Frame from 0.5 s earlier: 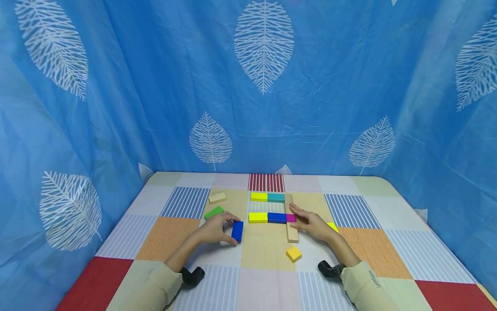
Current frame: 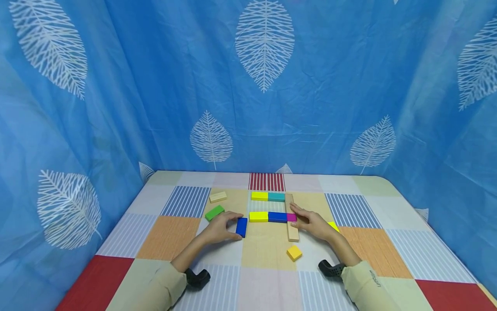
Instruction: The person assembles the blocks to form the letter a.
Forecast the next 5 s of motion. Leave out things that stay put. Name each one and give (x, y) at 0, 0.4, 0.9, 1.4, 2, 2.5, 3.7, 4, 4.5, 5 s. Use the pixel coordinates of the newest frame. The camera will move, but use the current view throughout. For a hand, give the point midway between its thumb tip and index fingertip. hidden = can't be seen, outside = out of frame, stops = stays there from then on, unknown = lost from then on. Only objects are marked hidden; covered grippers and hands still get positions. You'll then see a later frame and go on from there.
green rectangular block: (214, 213) (214, 213) (214, 213) (214, 213) (214, 213) (223, 216) (261, 263) (262, 264) (259, 252) (255, 244)
left hand: (244, 227) (248, 228) (248, 228) (228, 212) (218, 216) (227, 217) (266, 265) (263, 262) (255, 252) (252, 244)

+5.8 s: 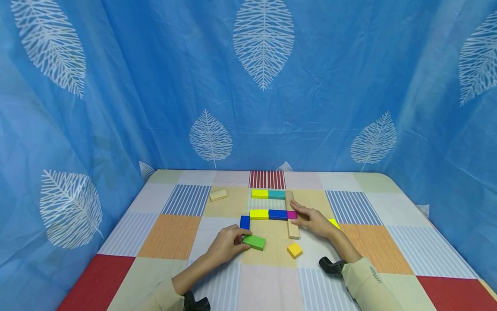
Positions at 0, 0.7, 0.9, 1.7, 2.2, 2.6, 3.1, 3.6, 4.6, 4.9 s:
plain wooden block: (218, 194) (218, 194) (218, 194) (218, 195) (227, 197) (260, 219) (278, 238) (277, 244) stops
left hand: (253, 242) (252, 236) (243, 218) (217, 194) (228, 198) (260, 220) (280, 239) (280, 246) stops

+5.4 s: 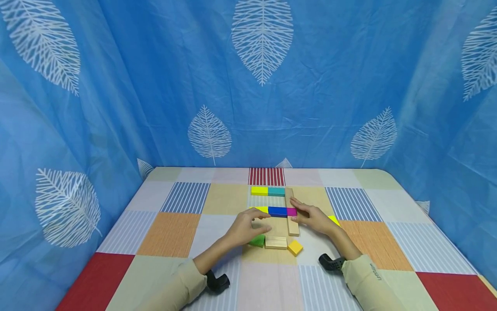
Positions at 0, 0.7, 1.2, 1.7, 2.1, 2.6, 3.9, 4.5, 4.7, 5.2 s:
left hand: (272, 224) (257, 223) stops

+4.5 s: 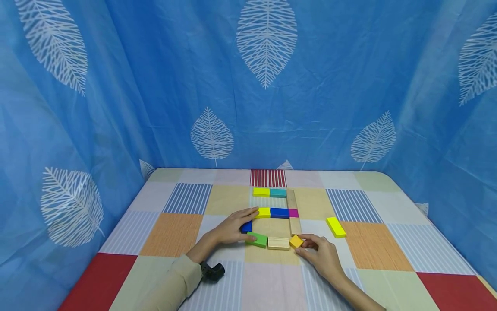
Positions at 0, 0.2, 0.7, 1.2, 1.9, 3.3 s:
right hand: (300, 245) (300, 245) (302, 244) (331, 223) (339, 228) unknown

